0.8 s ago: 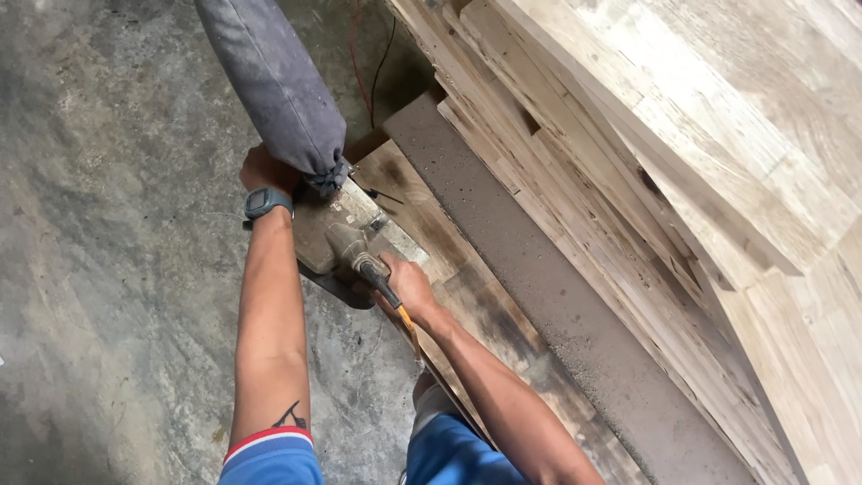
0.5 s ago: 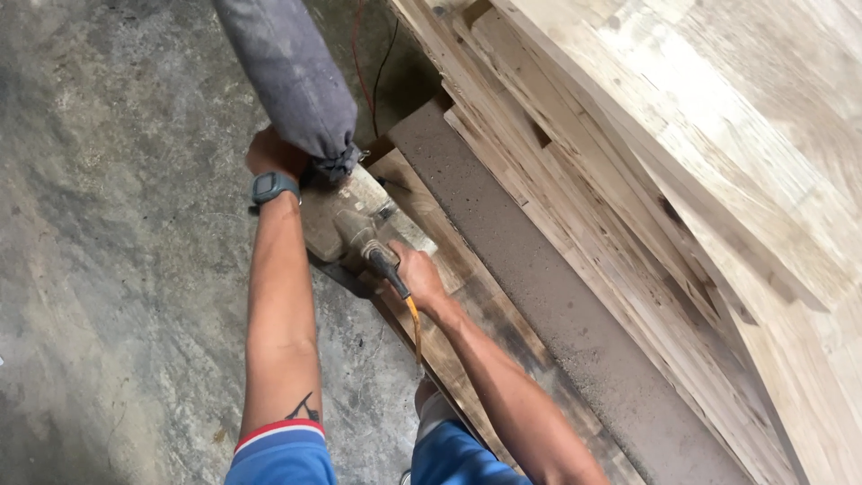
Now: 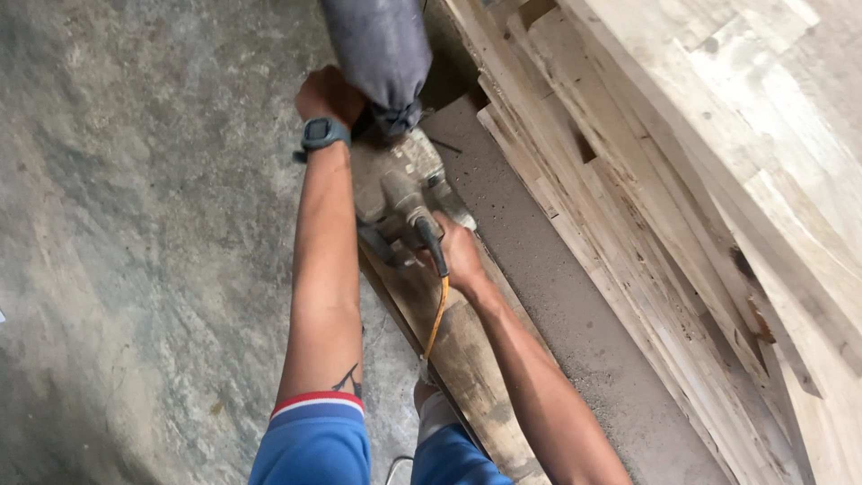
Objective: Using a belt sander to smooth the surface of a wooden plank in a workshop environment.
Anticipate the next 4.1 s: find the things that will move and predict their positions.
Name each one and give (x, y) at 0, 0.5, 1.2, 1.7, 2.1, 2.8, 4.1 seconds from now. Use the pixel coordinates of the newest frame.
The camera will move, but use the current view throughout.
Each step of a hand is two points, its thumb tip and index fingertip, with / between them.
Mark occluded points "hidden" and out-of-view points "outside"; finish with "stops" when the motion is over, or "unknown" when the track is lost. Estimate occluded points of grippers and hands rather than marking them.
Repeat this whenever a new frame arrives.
belt sander with grey dust bag: (395, 175) (432, 171) (444, 185) (429, 201) (410, 212) (364, 220) (437, 205)
left hand: (360, 83)/(346, 93) (412, 82)/(388, 79) (414, 89)/(410, 101) (395, 113)/(389, 117) (369, 122)/(364, 128) (322, 122)/(318, 140) (401, 113)/(395, 119)
right hand: (416, 246)/(418, 233) (434, 245)/(450, 212) (453, 268)/(463, 250) (443, 282)/(449, 264) (427, 292)/(434, 274) (398, 293)/(405, 275) (448, 287)/(455, 270)

